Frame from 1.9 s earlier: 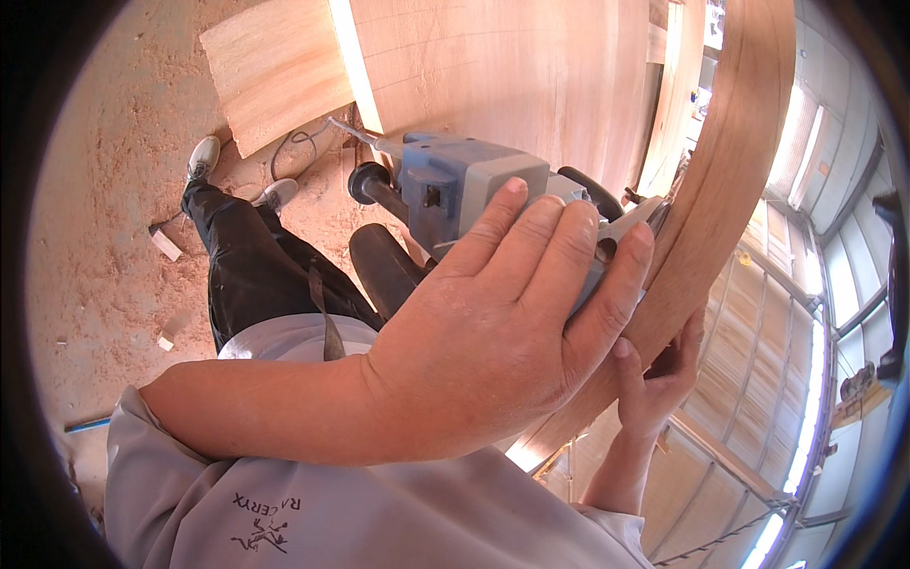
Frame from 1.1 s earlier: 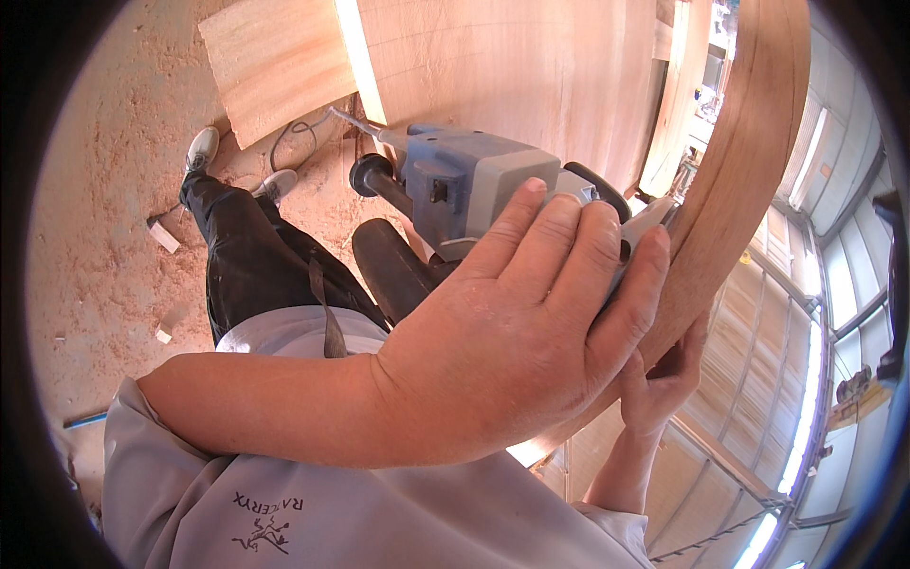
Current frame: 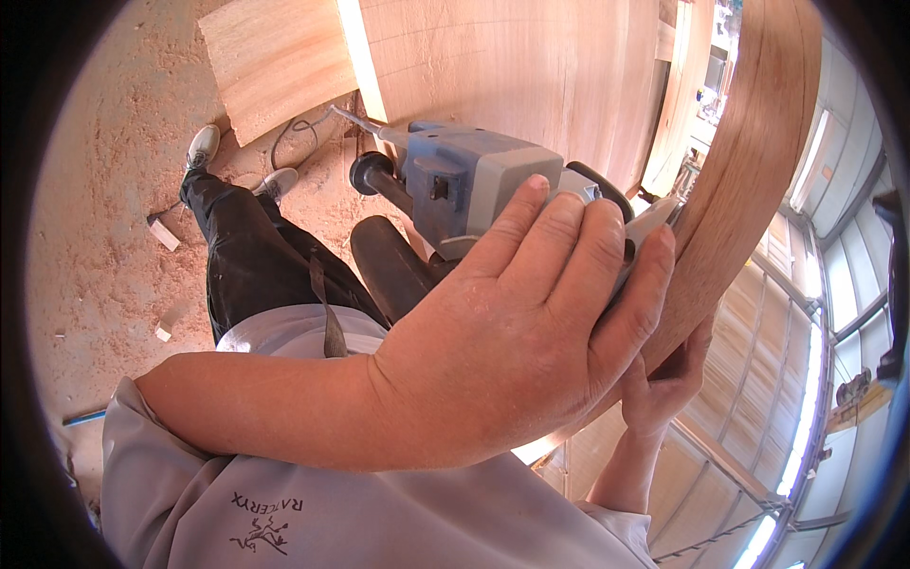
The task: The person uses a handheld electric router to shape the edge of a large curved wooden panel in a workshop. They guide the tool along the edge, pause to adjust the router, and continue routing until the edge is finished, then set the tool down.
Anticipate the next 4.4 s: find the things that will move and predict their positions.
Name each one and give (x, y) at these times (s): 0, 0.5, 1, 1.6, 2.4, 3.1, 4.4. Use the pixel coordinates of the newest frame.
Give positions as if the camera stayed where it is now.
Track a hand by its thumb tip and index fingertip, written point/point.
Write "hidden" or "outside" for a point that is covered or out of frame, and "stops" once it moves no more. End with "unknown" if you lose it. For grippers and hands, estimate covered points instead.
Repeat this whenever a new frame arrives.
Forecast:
blue and grey electric router: (495, 193) (497, 195) (489, 185) (585, 282) (573, 270) (580, 261) (515, 201)
long curved wooden strip: (707, 259) (698, 260) (664, 275) (650, 279) (665, 264) (669, 267) (673, 260)
left hand: (587, 314)/(667, 231) (584, 315)/(668, 229) (571, 355)/(676, 217) (530, 351)/(650, 206) (540, 349)/(653, 205) (536, 356)/(661, 209) (623, 310)/(610, 288)
right hand: (620, 339)/(708, 285) (623, 339)/(709, 286) (613, 336)/(694, 277) (605, 330)/(691, 265) (634, 294)/(717, 232) (633, 307)/(714, 238) (630, 313)/(713, 239)

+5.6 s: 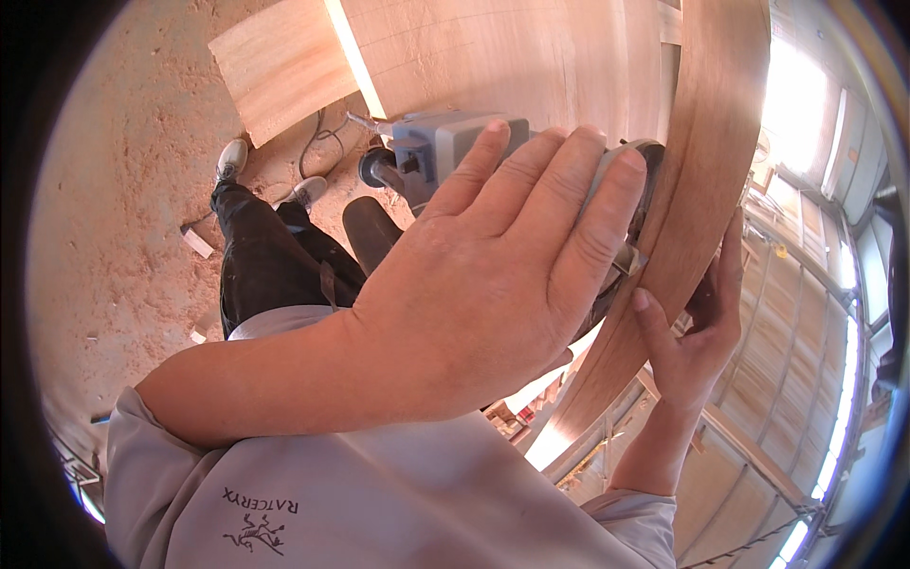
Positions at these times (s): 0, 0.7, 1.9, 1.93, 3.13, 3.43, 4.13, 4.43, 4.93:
blue and grey electric router: (462, 164) (462, 162) (468, 162) (468, 162) (469, 163) (471, 165) (461, 157) (585, 252) (585, 249)
left hand: (542, 322)/(631, 151) (546, 314)/(632, 148) (576, 297)/(636, 155) (576, 297)/(636, 155) (578, 306)/(634, 156) (566, 311)/(635, 159) (539, 302)/(647, 156) (531, 309)/(645, 164) (533, 295)/(630, 145)
right hand: (641, 294)/(729, 213) (640, 294)/(733, 212) (639, 296)/(733, 219) (639, 296)/(733, 219) (637, 298)/(735, 222) (640, 297)/(736, 219) (642, 281)/(731, 206) (653, 279)/(741, 207) (649, 267)/(736, 197)

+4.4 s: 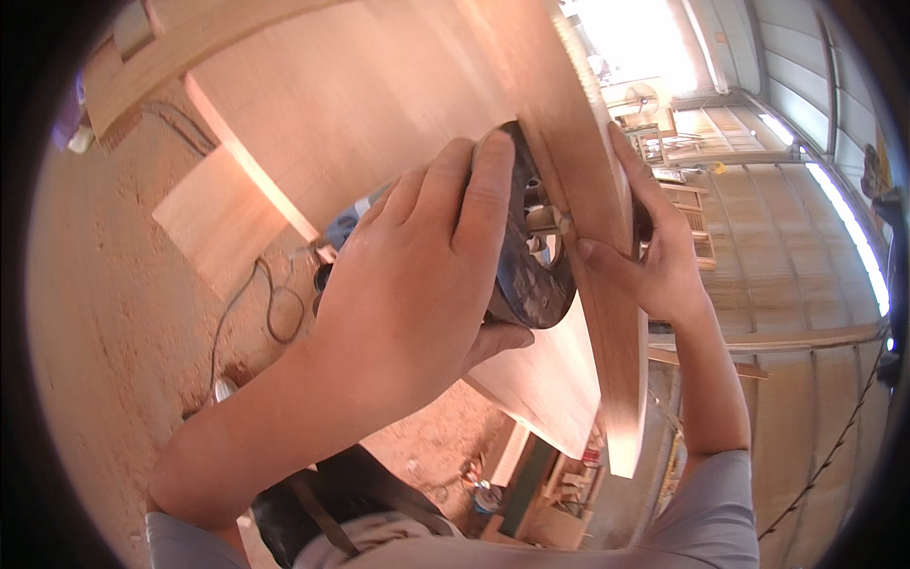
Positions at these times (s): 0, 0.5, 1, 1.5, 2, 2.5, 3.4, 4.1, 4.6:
blue and grey electric router: (509, 239) (509, 238) (370, 216) (368, 218) (370, 217) (369, 217) (363, 213) (483, 229) (469, 227)
long curved wooden strip: (594, 206) (594, 192) (603, 187) (610, 192) (610, 191) (610, 192) (607, 191) (716, 226) (658, 255)
left hand: (502, 322)/(503, 137) (496, 309)/(486, 134) (508, 299)/(509, 140) (500, 295)/(497, 141) (501, 297)/(496, 143) (501, 294)/(495, 142) (497, 293)/(494, 136) (457, 313)/(450, 143) (425, 312)/(427, 136)
right hand: (596, 240)/(619, 128) (583, 231)/(611, 125) (590, 232)/(618, 118) (594, 239)/(619, 123) (588, 237)/(618, 126) (590, 236)/(618, 126) (586, 234)/(613, 122) (543, 226)/(578, 127) (575, 267)/(597, 200)

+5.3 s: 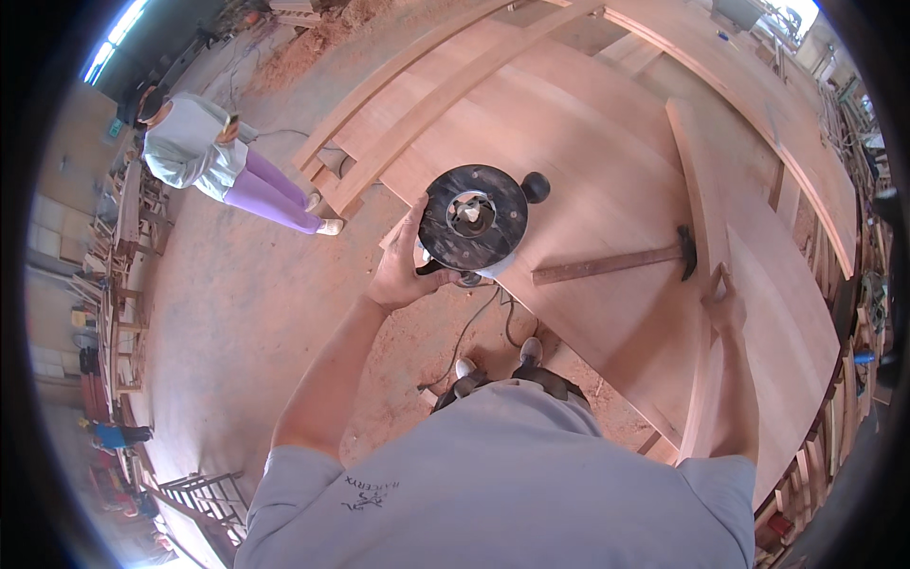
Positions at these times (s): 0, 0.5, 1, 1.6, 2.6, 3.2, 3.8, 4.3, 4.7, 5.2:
long curved wooden strip: (714, 263) (717, 285) (666, 432) hidden hidden hidden hidden hidden hidden hidden
left hand: (461, 280)/(423, 196) (457, 277)/(426, 195) (447, 268)/(429, 186) (443, 268)/(428, 183) (434, 259)/(433, 196) (433, 261)/(428, 180) (429, 258)/(425, 180) (433, 259)/(425, 177) (430, 248)/(428, 185) (433, 258)/(423, 172)
right hand: (709, 290)/(724, 260) (721, 291)/(733, 274) (477, 279)/(455, 271) (477, 266)/(452, 271) (471, 264)/(446, 276) (474, 262)/(454, 278) (471, 263)/(451, 276) (470, 265)/(447, 277) (478, 280)/(469, 268) (479, 274)/(468, 261)

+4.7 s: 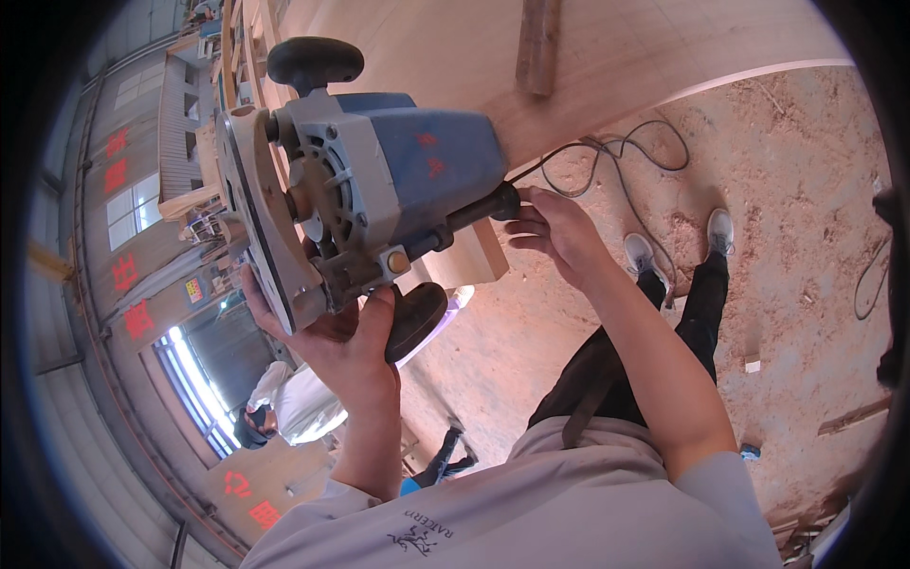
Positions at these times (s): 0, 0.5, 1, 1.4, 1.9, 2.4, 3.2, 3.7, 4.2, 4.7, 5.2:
blue and grey electric router: (367, 188) (370, 187) (366, 190) (366, 190) (372, 185) (357, 188) (356, 189) (368, 188) (368, 185) (332, 195) (381, 144)
left hand: (370, 289)/(265, 265) (384, 292)/(251, 266) (382, 295)/(255, 265) (372, 291)/(265, 263) (387, 294)/(254, 266) (388, 291)/(253, 264) (388, 295)/(254, 259) (390, 297)/(260, 265) (386, 290)/(252, 262) (402, 278)/(273, 240) (389, 271)/(309, 228)
right hand: (530, 191)/(511, 196) (518, 187)/(493, 195) (513, 185)/(493, 197) (512, 185)/(492, 198) (519, 184)/(496, 199) (437, 217)/(432, 269) (445, 222)/(464, 264) (522, 181)/(495, 197) (519, 179)/(494, 198) (530, 209)/(538, 207) (454, 294)/(478, 250)

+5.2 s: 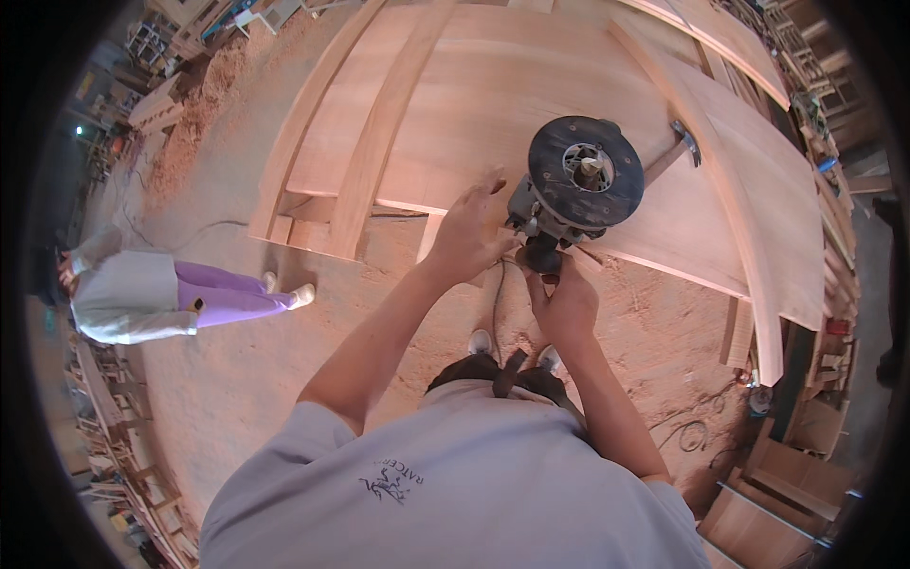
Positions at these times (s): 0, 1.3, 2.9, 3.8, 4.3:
blue and grey electric router: (574, 188) (584, 190) (572, 185) (529, 202) (538, 198)
left hand: (512, 233)/(499, 167) (546, 225)/(540, 178) (528, 244)/(510, 201) (530, 286)/(507, 264) (535, 277)/(518, 256)
right hand: (527, 272)/(552, 260) (524, 260)/(553, 248) (524, 259)/(553, 247) (581, 165)/(562, 164) (568, 126)/(545, 132)

